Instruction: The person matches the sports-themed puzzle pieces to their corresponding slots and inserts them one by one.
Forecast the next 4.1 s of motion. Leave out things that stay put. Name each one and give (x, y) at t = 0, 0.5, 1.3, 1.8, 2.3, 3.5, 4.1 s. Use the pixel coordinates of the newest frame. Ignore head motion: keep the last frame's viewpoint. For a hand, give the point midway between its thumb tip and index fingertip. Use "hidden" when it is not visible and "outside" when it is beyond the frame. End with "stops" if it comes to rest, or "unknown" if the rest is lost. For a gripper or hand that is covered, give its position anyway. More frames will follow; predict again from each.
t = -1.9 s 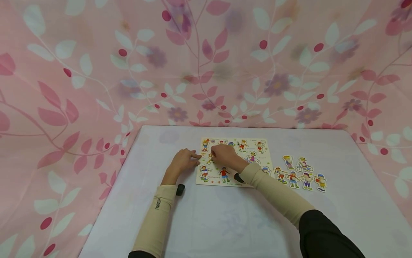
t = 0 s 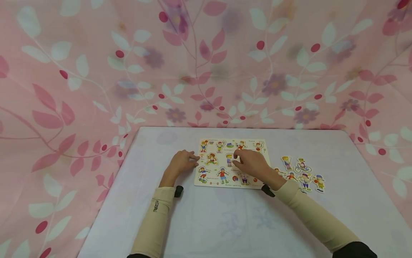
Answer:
blond child with bat puzzle piece: (286, 163) (286, 163) (287, 162) (287, 162) (287, 162) (272, 159) (256, 158)
right hand: (233, 162) (249, 164) (277, 164) (287, 165) (288, 165) (272, 161) (254, 161)

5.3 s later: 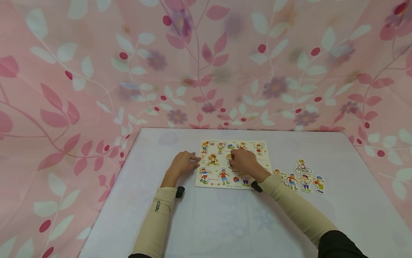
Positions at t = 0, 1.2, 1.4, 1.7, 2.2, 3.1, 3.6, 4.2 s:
right hand: (231, 161) (236, 162) (242, 163) (250, 164) (265, 165) (294, 168) (303, 170) (304, 172)

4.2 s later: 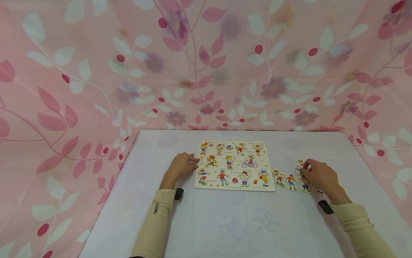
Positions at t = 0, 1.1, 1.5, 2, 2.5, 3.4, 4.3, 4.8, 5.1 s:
cyclist puzzle piece: (302, 168) (292, 166) (282, 163) (266, 164) (255, 163) (250, 163) stops
right hand: (303, 172) (293, 169) (283, 165) (267, 165) (255, 164) (250, 164) (259, 166) (268, 171) (272, 174)

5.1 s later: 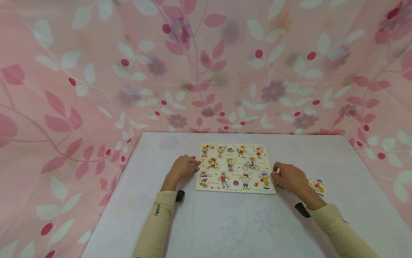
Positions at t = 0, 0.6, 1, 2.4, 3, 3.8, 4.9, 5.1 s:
skateboarder puzzle piece: (280, 185) (280, 181) (280, 181) (264, 178) (241, 178) (214, 179) (205, 179) (205, 179)
right hand: (272, 176) (281, 182) (281, 183) (265, 177) (240, 177) (214, 178) (204, 179) (204, 179)

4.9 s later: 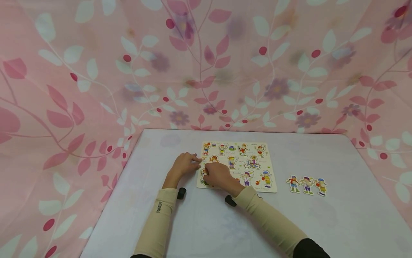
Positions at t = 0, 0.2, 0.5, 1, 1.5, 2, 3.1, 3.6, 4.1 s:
right hand: (205, 177) (205, 177) (207, 176) (220, 176) (236, 177) (252, 179) (285, 183) (292, 185) (295, 186)

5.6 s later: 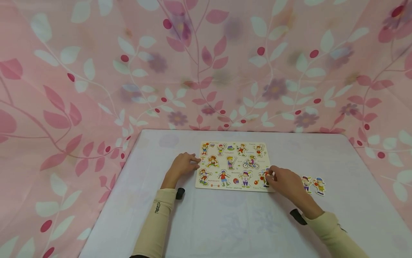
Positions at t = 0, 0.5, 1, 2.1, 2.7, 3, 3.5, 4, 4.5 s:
red-shirted roller skater puzzle piece: (268, 178) (255, 177) (244, 177) (225, 178) stops
right hand: (267, 178) (254, 177) (242, 179) (223, 179) (224, 179) (228, 178) (247, 179) (266, 177) (283, 178)

